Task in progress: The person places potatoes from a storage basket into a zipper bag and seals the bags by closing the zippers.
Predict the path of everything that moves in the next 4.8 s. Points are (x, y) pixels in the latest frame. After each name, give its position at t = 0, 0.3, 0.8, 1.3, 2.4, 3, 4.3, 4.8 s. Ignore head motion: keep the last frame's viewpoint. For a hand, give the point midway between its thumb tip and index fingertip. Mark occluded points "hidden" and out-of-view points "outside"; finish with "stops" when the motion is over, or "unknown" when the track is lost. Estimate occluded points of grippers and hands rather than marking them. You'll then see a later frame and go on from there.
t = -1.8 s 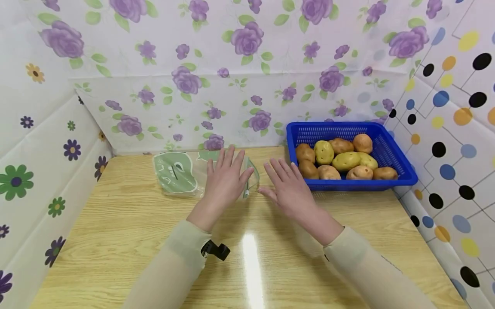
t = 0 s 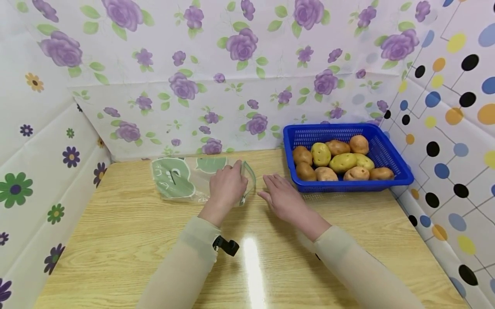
left hand: (239, 168) (235, 170) (228, 168) (220, 161) (221, 154) (215, 153) (213, 150) (212, 148)
right hand: (258, 183) (256, 183) (250, 182) (246, 182) (249, 168) (252, 168) (271, 156) (293, 149)

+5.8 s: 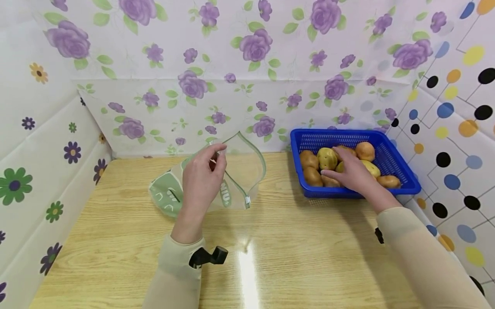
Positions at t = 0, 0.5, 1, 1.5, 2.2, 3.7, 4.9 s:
smooth oval yellow potato: (343, 167) (343, 167) (343, 167) (349, 167) (348, 168) (350, 161) (329, 147)
right hand: (322, 158) (325, 166) (333, 163) (340, 162) (341, 164) (344, 158) (325, 145)

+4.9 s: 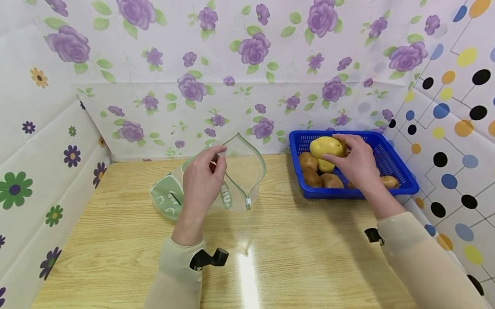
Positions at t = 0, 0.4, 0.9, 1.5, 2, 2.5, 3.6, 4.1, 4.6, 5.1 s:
clear zipper bag with green print: (211, 181) (211, 181) (212, 181) (213, 182) (213, 182) (182, 196) (185, 193) (208, 185) (221, 177) (220, 175)
smooth oval yellow potato: (327, 148) (316, 145) (297, 148) (268, 158) (257, 166) hidden (239, 181) (244, 177) hidden hidden
right hand: (323, 146) (313, 145) (294, 147) (265, 156) (253, 162) (251, 165) (249, 189) (252, 176) (260, 159) (257, 158)

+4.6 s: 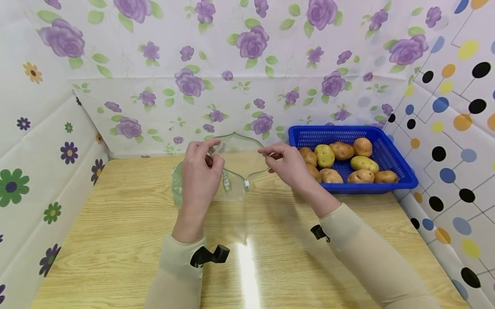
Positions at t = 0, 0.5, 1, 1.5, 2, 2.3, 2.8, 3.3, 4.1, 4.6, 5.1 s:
right hand: (259, 155) (256, 154) (263, 154) (287, 154) (308, 152) (319, 150) (337, 145) (345, 146) (352, 150) (355, 162) (356, 164)

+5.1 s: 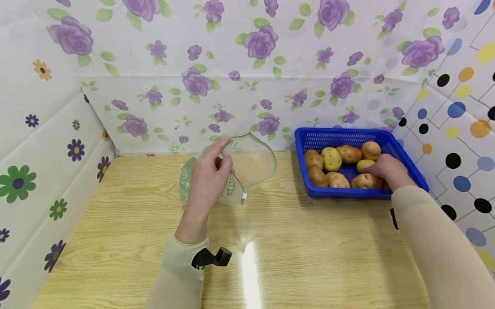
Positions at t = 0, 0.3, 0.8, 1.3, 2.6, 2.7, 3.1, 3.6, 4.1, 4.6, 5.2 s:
oblong yellow potato: (368, 167) (368, 167) (369, 166) (371, 163) (342, 146) (339, 146) (330, 145) (315, 146) (287, 152) (266, 162) (245, 183)
right hand: (364, 168) (365, 169) (366, 169) (367, 157) (338, 139) (335, 139) (322, 138) (307, 140) (285, 144) (266, 154) (260, 156)

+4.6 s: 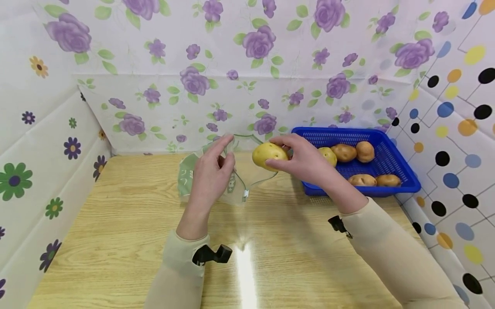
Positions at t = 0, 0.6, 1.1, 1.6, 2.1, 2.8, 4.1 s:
oblong yellow potato: (270, 156) (249, 178) hidden hidden hidden hidden hidden
right hand: (265, 152) (258, 154) (264, 164) (262, 147) (267, 152) (298, 147) (323, 152)

